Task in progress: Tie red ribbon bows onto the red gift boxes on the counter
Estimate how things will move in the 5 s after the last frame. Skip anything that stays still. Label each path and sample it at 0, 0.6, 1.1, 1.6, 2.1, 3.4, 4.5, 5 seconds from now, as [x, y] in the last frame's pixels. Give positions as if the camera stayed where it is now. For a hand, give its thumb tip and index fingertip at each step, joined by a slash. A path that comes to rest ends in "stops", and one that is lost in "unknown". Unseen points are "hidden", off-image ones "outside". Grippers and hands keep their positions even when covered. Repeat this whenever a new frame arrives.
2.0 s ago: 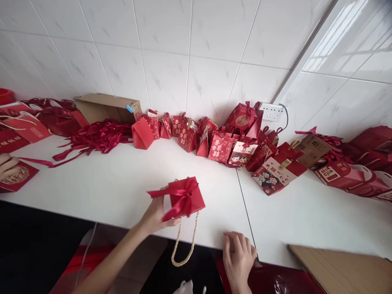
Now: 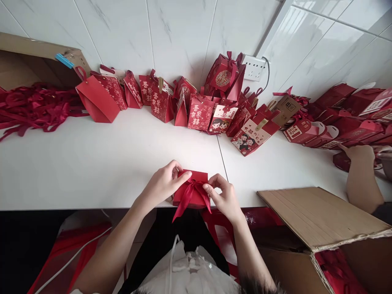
red gift box with ribbon bow: [192, 187] [193, 191] [193, 190] [194, 191] [193, 191] [195, 191] [211, 196] [279, 212]
left hand: [189, 174]/[181, 178] [180, 182]/[175, 193] [180, 180]/[171, 193] [179, 182]/[171, 192] [185, 187]/[181, 179] [183, 182]/[178, 187] [212, 221]/[221, 231] [216, 206]/[227, 189]
right hand: [203, 183]/[208, 189] [206, 180]/[213, 195] [211, 203]/[209, 177] [217, 194]/[208, 187] [211, 198]/[212, 207] [225, 187]/[220, 182] [208, 217]/[235, 177] [306, 217]/[263, 198]

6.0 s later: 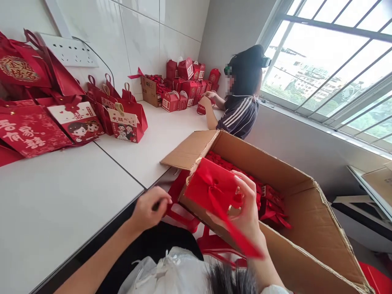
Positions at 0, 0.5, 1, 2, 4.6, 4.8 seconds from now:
left hand: [167, 205]/[173, 207] [207, 201]/[206, 196] [204, 204]/[212, 203] [154, 188]/[156, 173] outside outside

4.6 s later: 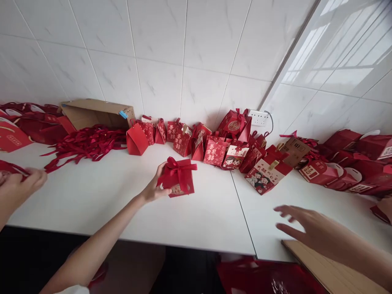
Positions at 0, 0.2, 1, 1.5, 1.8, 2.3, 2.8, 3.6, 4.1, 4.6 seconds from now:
red gift box with ribbon bow: [178, 177] [189, 225] [196, 224] [195, 225] [197, 225] [198, 224] [198, 224] [200, 220] [213, 221] [239, 223]
left hand: [171, 190]/[169, 164] [177, 234]/[185, 194] [193, 203]/[188, 205] [184, 210]/[175, 224] [183, 214]/[176, 229] [183, 215]/[174, 230] [185, 214]/[173, 227] [189, 217]/[188, 222] [220, 254]/[223, 255] [209, 206]/[208, 210]
right hand: [270, 220]/[267, 211] [237, 216]/[236, 207] [214, 216]/[218, 228] [213, 210]/[215, 224] [214, 212]/[216, 226] [214, 213]/[217, 228] [213, 214]/[218, 232] [204, 246]/[211, 198] [214, 251]/[233, 202] [259, 247]/[255, 206]

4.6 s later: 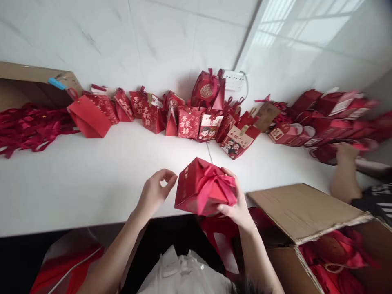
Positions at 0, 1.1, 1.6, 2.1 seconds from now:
red gift box with ribbon bow: [204, 189] outside hidden outside
left hand: [177, 179]/[178, 183] [201, 196]/[218, 190] unknown
right hand: [218, 205]/[220, 171] outside unknown

